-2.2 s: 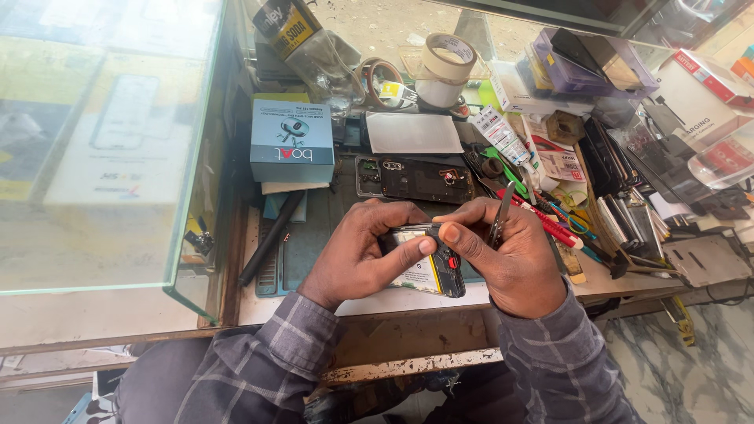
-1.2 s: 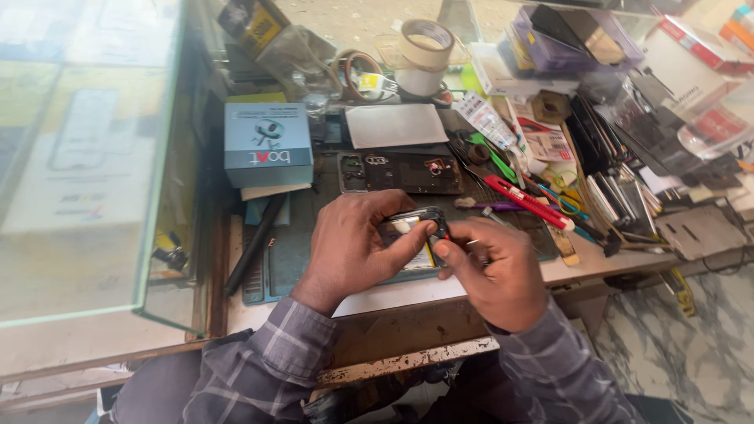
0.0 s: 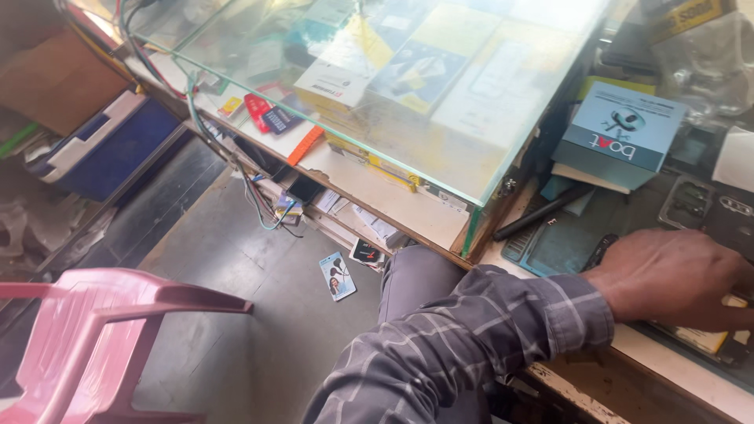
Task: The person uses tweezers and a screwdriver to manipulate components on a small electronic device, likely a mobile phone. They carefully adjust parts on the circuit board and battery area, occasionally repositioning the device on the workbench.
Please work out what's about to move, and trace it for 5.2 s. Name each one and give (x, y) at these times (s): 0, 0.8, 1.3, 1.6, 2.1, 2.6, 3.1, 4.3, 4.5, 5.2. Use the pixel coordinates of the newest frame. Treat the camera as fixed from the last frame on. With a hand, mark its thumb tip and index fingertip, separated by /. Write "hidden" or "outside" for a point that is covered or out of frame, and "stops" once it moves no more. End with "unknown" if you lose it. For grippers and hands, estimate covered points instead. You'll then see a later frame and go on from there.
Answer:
opened phone with exposed battery: (672, 300) (648, 286) (660, 285) (658, 282) (662, 285) (660, 284) (653, 283) stops
left hand: outside/(747, 305) (734, 304)/(722, 282) (742, 328)/(740, 309) (734, 338)/(747, 293) (738, 337)/(743, 291) (735, 334)/(742, 290) (728, 334)/(735, 283) (725, 335)/(728, 287) (724, 334)/(726, 287) (725, 326)/(733, 292)

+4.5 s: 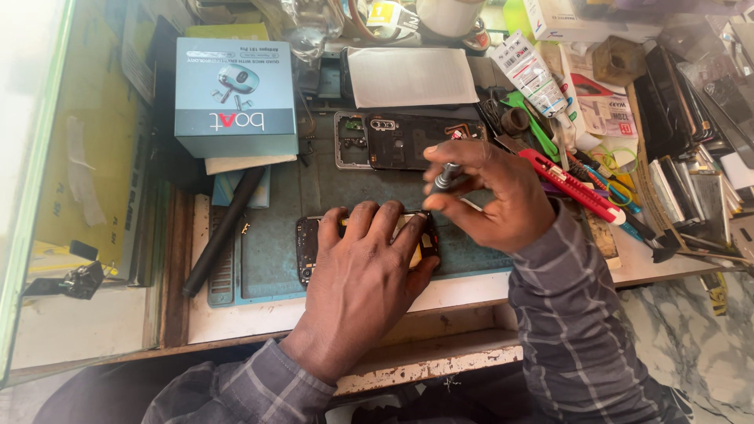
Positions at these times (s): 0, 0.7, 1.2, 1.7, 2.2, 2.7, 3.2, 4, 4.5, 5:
opened phone with exposed battery: (366, 247) (367, 248) (366, 248) (365, 247) (367, 246) (366, 248) (371, 246) (373, 246) (343, 233) (334, 222)
silver precision screwdriver: (444, 180) (455, 185) (454, 186) (456, 182) (444, 186) (448, 187) (452, 181) (470, 182) hidden hidden
left hand: (431, 265)/(417, 220) (429, 259)/(421, 224) (428, 261)/(419, 222) (426, 262)/(418, 216) (424, 261)/(418, 220) (426, 259)/(419, 215) (430, 259)/(421, 224) (435, 267)/(424, 225) (420, 272)/(409, 247) (408, 255)/(398, 226)
right hand: (433, 203)/(435, 151) (441, 203)/(452, 153) (445, 208)/(445, 158) (441, 203)/(441, 147) (427, 203)/(432, 148) (441, 196)/(439, 149) (439, 202)/(442, 140) (454, 194)/(485, 132) unknown

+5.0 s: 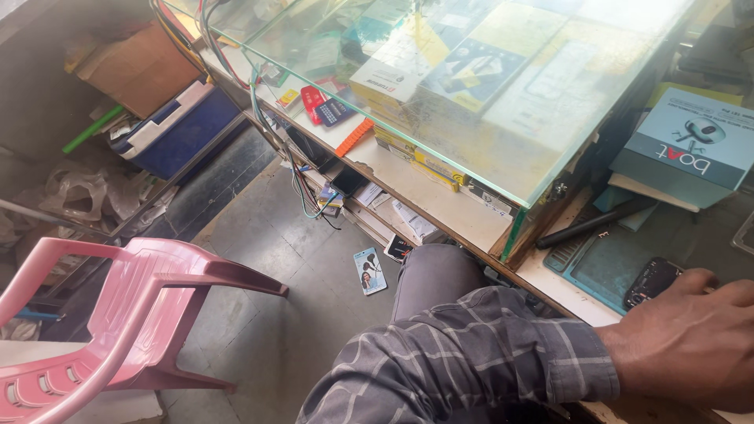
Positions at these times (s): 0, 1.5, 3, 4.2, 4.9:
opened phone with exposed battery: (677, 300) hidden (716, 326) stops
right hand: (693, 269)/outside (720, 234)/outside outside outside outside

